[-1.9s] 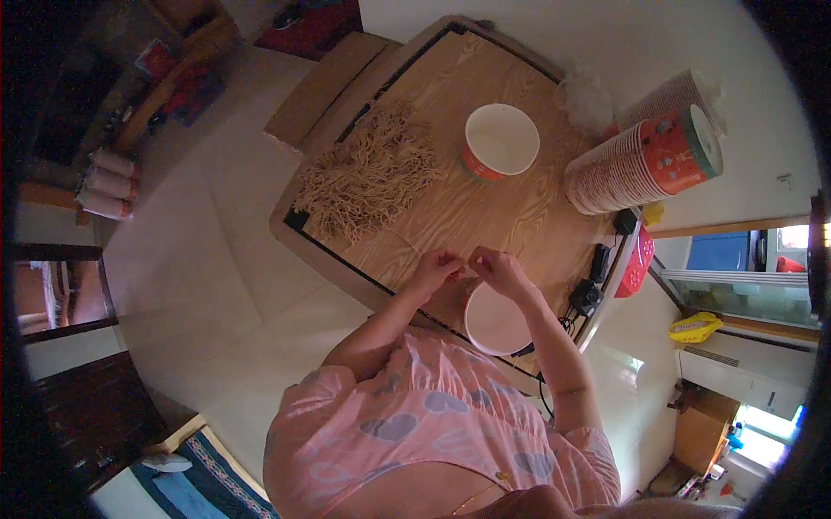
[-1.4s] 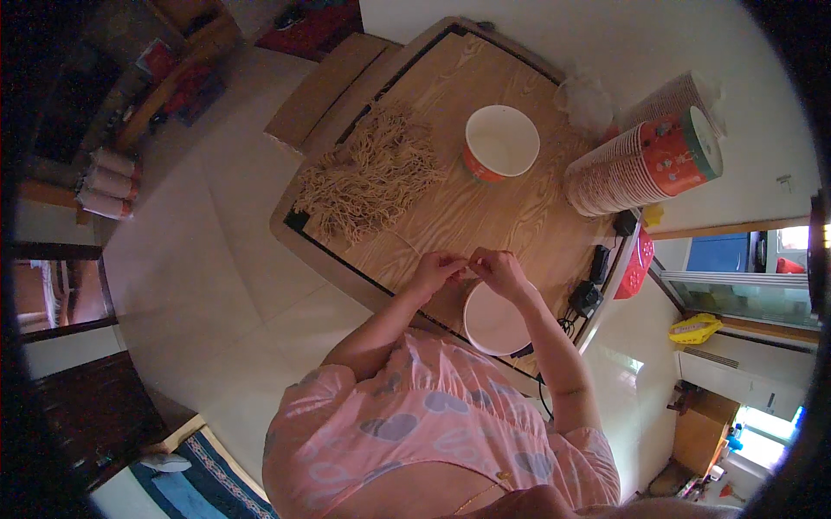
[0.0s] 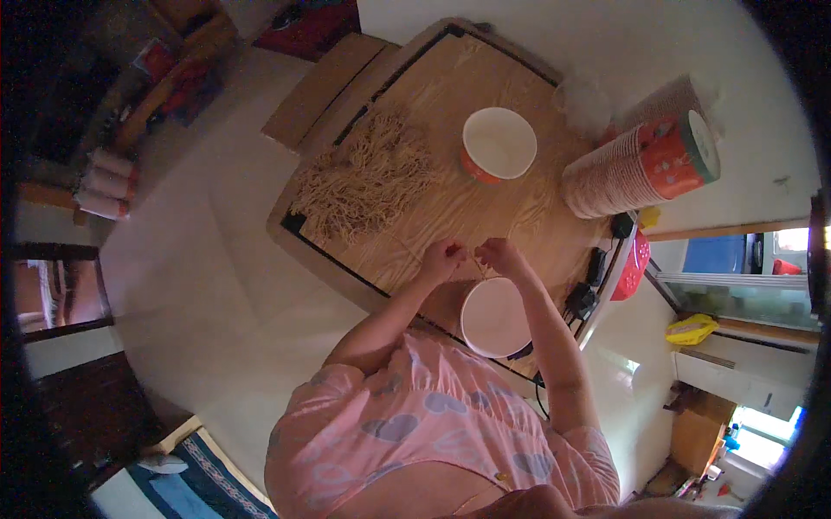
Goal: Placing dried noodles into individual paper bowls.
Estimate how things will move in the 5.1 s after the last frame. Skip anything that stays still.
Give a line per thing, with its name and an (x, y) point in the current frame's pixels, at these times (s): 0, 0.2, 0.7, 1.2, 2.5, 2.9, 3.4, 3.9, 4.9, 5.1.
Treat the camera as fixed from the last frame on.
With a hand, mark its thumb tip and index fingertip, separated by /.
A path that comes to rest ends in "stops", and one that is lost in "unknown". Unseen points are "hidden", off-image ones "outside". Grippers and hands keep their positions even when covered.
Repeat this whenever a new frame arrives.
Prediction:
piece of tan twine: (476, 263) (475, 263) (478, 263) (480, 274) (493, 284) (491, 288) (487, 299) (489, 290) stops
left hand: (464, 253)/(463, 254) (466, 251)/(465, 252) (470, 248)/(468, 247) (474, 277)/(479, 261) (488, 275)/(487, 272) (487, 275)/(486, 271) (485, 291)/(485, 286) (489, 286)/(487, 282) (490, 278)/(488, 273) (486, 274)/(486, 270)
right hand: (475, 254)/(478, 256) (472, 255)/(476, 260) (480, 266)/(483, 267) (485, 279)/(486, 281) (501, 287)/(495, 290) (498, 295)/(494, 294) (492, 305)/(489, 301) (487, 301)/(486, 298) (490, 289)/(489, 293) (490, 291)/(491, 294)

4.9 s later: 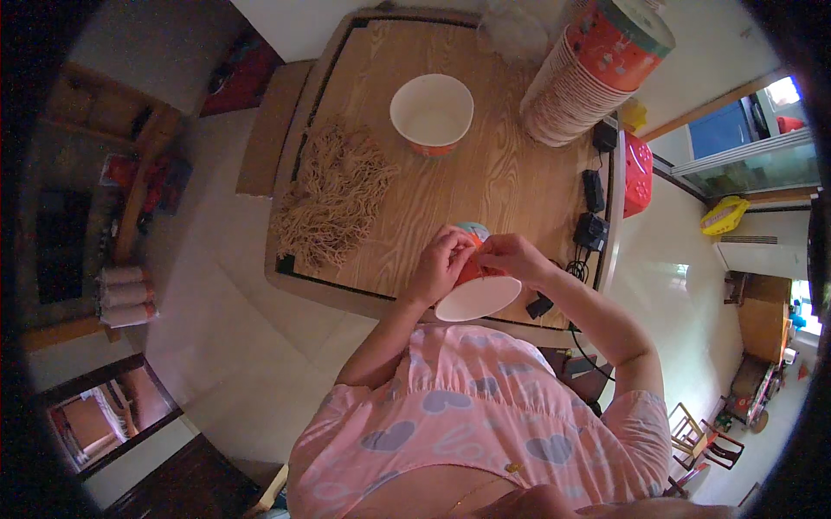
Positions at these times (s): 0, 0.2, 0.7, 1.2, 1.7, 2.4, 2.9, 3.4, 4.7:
orange paper bowl with white interior: (473, 278) (473, 277) (476, 284) (471, 282) (469, 282) (466, 282) (469, 281) (472, 283) (481, 233)
piece of tan twine: (476, 254) (477, 255) (474, 258) (475, 267) (476, 268) (473, 268) (471, 264) (477, 261) (429, 247)
left hand: (471, 249)/(468, 245) (466, 247)/(464, 243) (463, 242)/(461, 240) (468, 271)/(467, 259) (469, 269)/(468, 261) (468, 266)/(465, 258) (464, 265)/(463, 258) (466, 257)/(465, 251) (410, 250)/(407, 248)
right hand: (479, 259)/(481, 263) (479, 262)/(483, 263) (484, 270)/(486, 268) (482, 273)/(484, 272) (480, 279)/(480, 275) (477, 275)/(478, 272) (476, 274)/(485, 269) (486, 270)/(485, 256) (520, 243)/(530, 236)

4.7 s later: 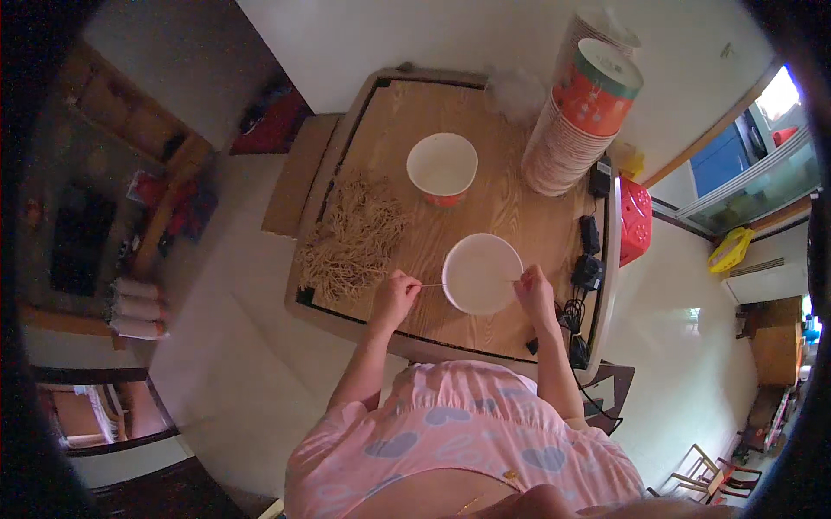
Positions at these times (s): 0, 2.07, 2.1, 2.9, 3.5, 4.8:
piece of tan twine: (435, 285) (444, 285) (443, 284) (450, 278) (456, 292) (460, 293)
left hand: (418, 288)/(416, 286) (440, 290)/(439, 284) (441, 290)/(439, 285) (437, 279)/(436, 275) (441, 269)/(439, 262) (443, 271)/(440, 262)
right hand: (518, 283)/(526, 276) (462, 280)/(464, 261) (463, 279)/(465, 261) (463, 281)/(466, 279) (459, 294)/(463, 292) (461, 298)/(463, 296)

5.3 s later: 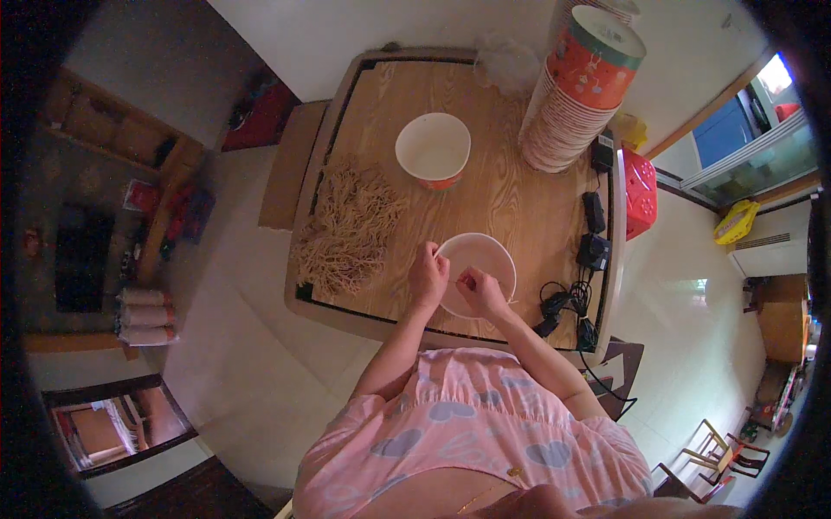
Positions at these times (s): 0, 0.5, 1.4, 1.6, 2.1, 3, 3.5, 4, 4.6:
piece of tan twine: (458, 282) (458, 282) (459, 261) (458, 261) (448, 260) stops
left hand: (441, 257)/(435, 250) (442, 257)/(435, 251) (444, 263)/(445, 256) (449, 268)/(451, 264) (442, 260)/(436, 268) stops
right hand: (461, 285)/(463, 283) (461, 284)/(464, 283) (460, 268)/(461, 271) (458, 270)/(458, 273) (448, 270)/(448, 269) stops

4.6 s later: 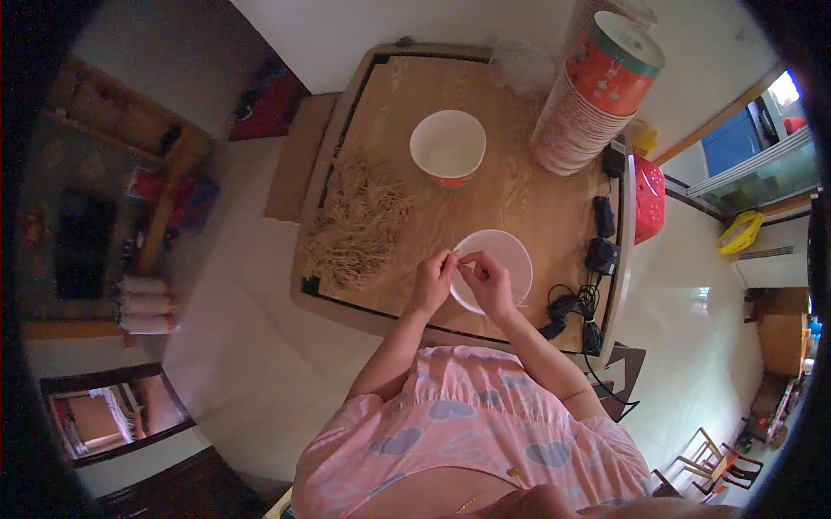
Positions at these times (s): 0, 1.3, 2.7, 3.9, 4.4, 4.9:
left hand: (456, 255)/(453, 264) (455, 251)/(465, 242) (455, 254)/(455, 254) (453, 250)/(461, 241) stops
right hand: (463, 269)/(466, 266) (474, 257)/(477, 256) (461, 257)/(462, 255) (473, 254)/(477, 254) stops

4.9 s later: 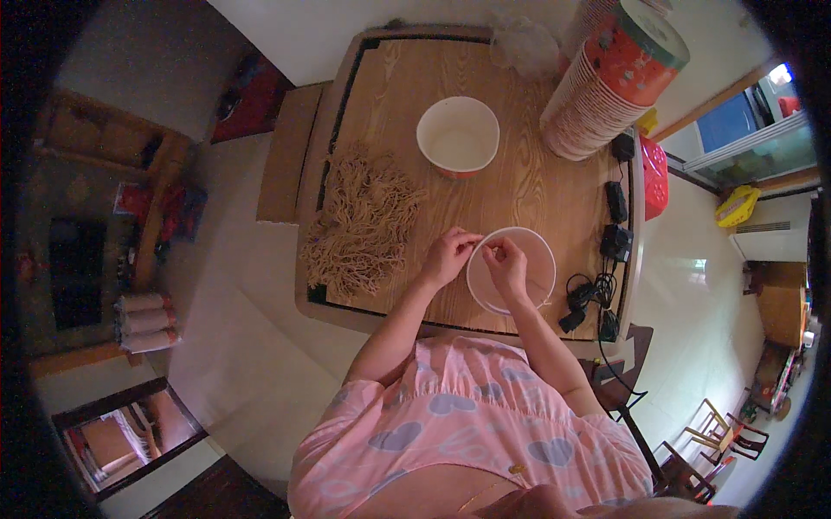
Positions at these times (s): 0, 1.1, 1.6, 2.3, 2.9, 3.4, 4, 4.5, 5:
orange paper bowl with white interior: (512, 270) (521, 269) (522, 275) (510, 294) (511, 296) (511, 295) (513, 292) (508, 293) (504, 296)
piece of tan twine: (488, 247) (470, 257) (480, 253) (496, 246) (494, 243) (498, 246) (497, 240) (485, 246) (489, 248)
left hand: (470, 246)/(479, 237) (479, 245)/(482, 245) (480, 238)/(486, 237) (492, 245)/(491, 243) (495, 249)/(493, 249) (495, 247)/(490, 251) (496, 248)/(492, 248) (482, 250)/(478, 254) (482, 257)/(482, 252)
right hand: (487, 248)/(490, 248) (445, 292)/(440, 277) (467, 254)/(461, 247) (497, 240)/(500, 241) (489, 232)/(502, 242) (503, 240)/(505, 241) (495, 233)/(505, 237) (490, 242)/(493, 239) (491, 241)/(495, 240)

